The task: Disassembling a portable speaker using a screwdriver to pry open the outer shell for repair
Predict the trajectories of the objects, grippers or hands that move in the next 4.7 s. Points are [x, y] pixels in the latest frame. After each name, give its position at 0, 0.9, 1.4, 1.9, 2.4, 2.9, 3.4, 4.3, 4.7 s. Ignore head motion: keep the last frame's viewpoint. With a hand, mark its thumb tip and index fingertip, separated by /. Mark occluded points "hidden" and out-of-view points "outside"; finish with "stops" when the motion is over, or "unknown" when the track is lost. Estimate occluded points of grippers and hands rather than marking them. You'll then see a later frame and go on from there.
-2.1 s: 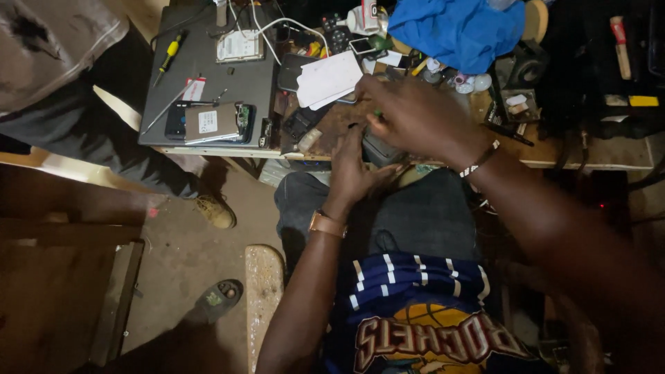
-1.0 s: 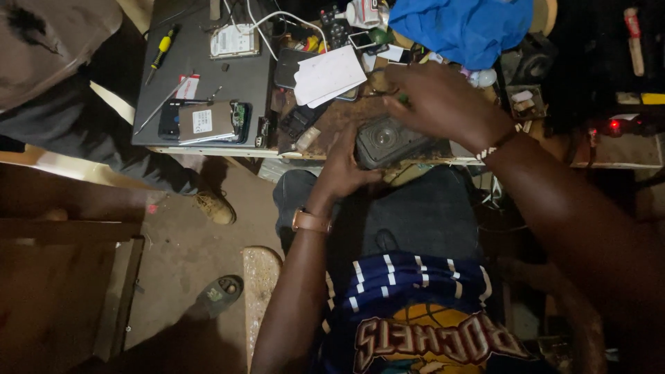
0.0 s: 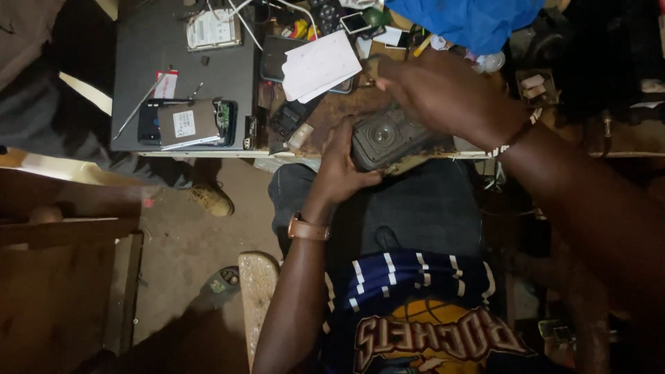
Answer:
dark gray portable speaker with solar panel: [394, 135] [399, 147] [399, 147] [399, 147] [407, 128] [403, 130] [404, 128] stops
green-handled screwdriver: hidden hidden [402, 94] [406, 84] [408, 101] [399, 92] [419, 82] [455, 61] [439, 72]
left hand: [382, 173]/[369, 119] [397, 298]/[392, 225] unknown
right hand: [381, 95]/[385, 87] [392, 96]/[387, 92] [401, 93]/[393, 79] [395, 92]/[391, 69] [396, 87]/[400, 90] [404, 93]/[397, 87] [394, 102]/[397, 96] [443, 64]/[436, 43] [434, 77]/[427, 56]

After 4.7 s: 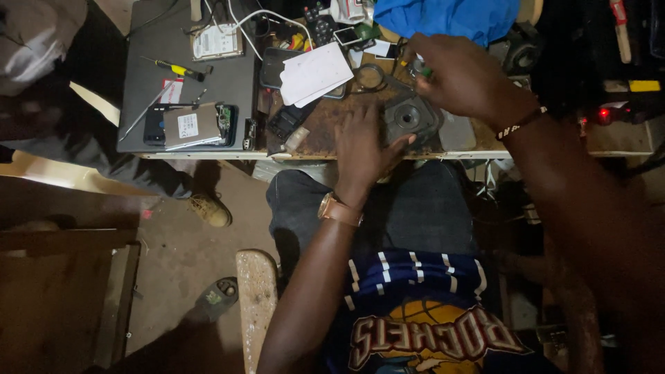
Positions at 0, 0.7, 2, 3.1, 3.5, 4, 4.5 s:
right hand: [420, 79]/[413, 59] [409, 65]/[412, 71] [409, 73]/[423, 75] [418, 67]/[431, 70] [410, 70]/[414, 74] [420, 82]/[416, 75] [420, 75]/[422, 69]

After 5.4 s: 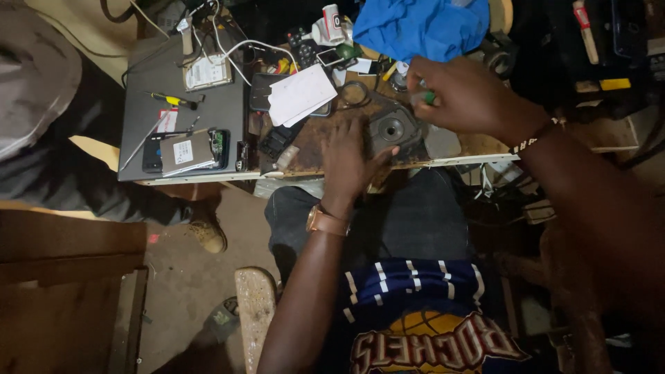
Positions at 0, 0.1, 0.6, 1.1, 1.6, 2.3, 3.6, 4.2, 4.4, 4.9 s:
dark gray portable speaker with solar panel: [381, 134] [381, 135] [382, 134] [384, 136] [385, 135] [385, 134] [380, 230] [380, 234] [391, 265] [388, 293]
green-handled screwdriver: [427, 98] [421, 101] [419, 118] [434, 110] [451, 102] [454, 113] stops
left hand: [397, 148]/[365, 120] [397, 148]/[365, 121] [398, 148]/[367, 121] [397, 149]/[367, 121] [399, 149]/[368, 121] [393, 174]/[363, 124] [354, 223]/[375, 191] [354, 231]/[369, 191] [363, 257]/[370, 208] [361, 316]/[386, 256]
right hand: [417, 107]/[414, 90] [417, 114]/[411, 95] [416, 129]/[406, 120] [409, 124]/[412, 123] [457, 107]/[452, 96] [455, 128]/[457, 118] [375, 229]/[373, 167] [379, 235]/[376, 170] [388, 247]/[386, 187] [396, 329]/[396, 248]

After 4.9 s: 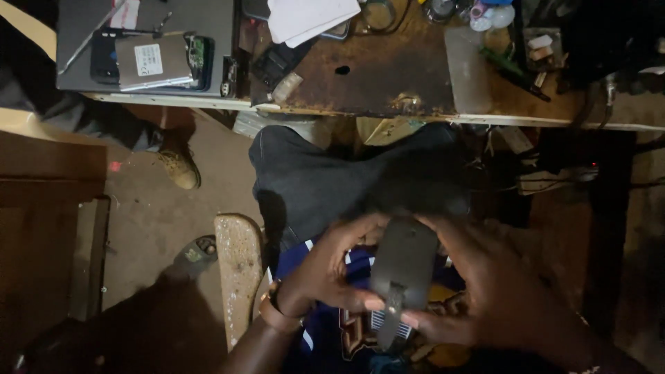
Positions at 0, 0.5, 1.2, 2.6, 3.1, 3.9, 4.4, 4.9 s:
dark gray portable speaker with solar panel: [403, 268] [395, 269] [390, 272] [396, 248] [385, 213] [333, 176] [330, 184] [331, 183]
left hand: [378, 299]/[405, 226] [372, 291]/[388, 219] [360, 236]/[403, 207] [369, 244]/[421, 230] [363, 225]/[347, 185] [358, 193]/[347, 136] [366, 216]/[340, 145] [384, 201]/[363, 170]
right hand: [407, 308]/[412, 215] [395, 303]/[401, 216] [392, 276]/[399, 227] [441, 224]/[402, 184] [403, 275]/[408, 183] [412, 224]/[419, 210] [408, 224]/[415, 206] [408, 211]/[413, 202]

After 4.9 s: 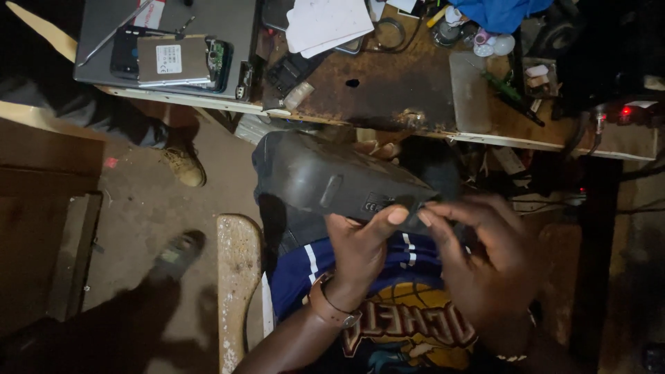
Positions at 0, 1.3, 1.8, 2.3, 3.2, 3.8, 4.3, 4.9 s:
dark gray portable speaker with solar panel: [351, 185] [353, 185] [354, 185] [366, 190] [371, 191] [373, 198] [384, 196] [434, 235]
left hand: [402, 205]/[381, 175] [402, 209]/[371, 153] [395, 212]/[366, 151] [394, 214]/[377, 154] [430, 228]/[405, 177] [406, 202]/[407, 171] [375, 193]/[401, 186] [451, 276]/[450, 212]
right hand: [426, 215]/[430, 208] [433, 213]/[437, 214] [428, 241]/[425, 233] [445, 245]/[455, 220] [401, 216]/[409, 209] [383, 253]/[392, 249] [381, 258]/[382, 253] [426, 249]/[434, 131]

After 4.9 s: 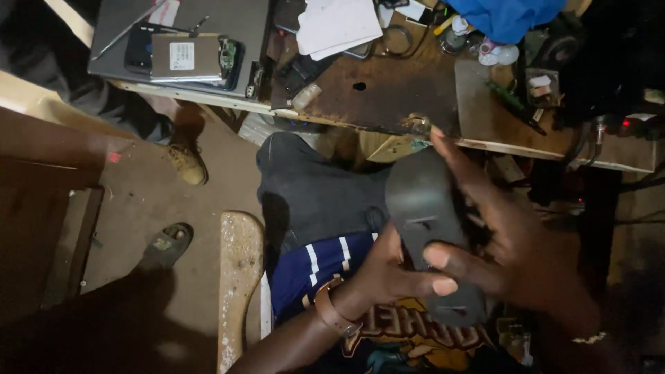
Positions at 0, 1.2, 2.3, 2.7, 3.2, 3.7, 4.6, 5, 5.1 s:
dark gray portable speaker with solar panel: [436, 234] [436, 214] [430, 208] [427, 207] [421, 206] [412, 202] [419, 209] [422, 220] [426, 224]
left hand: [451, 274]/[451, 212] [454, 292]/[417, 177] [459, 275]/[403, 174] [460, 284]/[400, 167] [459, 274]/[401, 169] [455, 263]/[391, 171] [448, 280]/[402, 182] [427, 273]/[417, 195] [418, 249]/[421, 197]
right hand: [429, 245]/[439, 132] [462, 235]/[465, 169] [458, 246]/[456, 187] [478, 229]/[458, 176] [445, 233]/[447, 177] [462, 235]/[471, 208] [452, 254]/[466, 257] [457, 253]/[467, 262] [464, 254]/[471, 261]

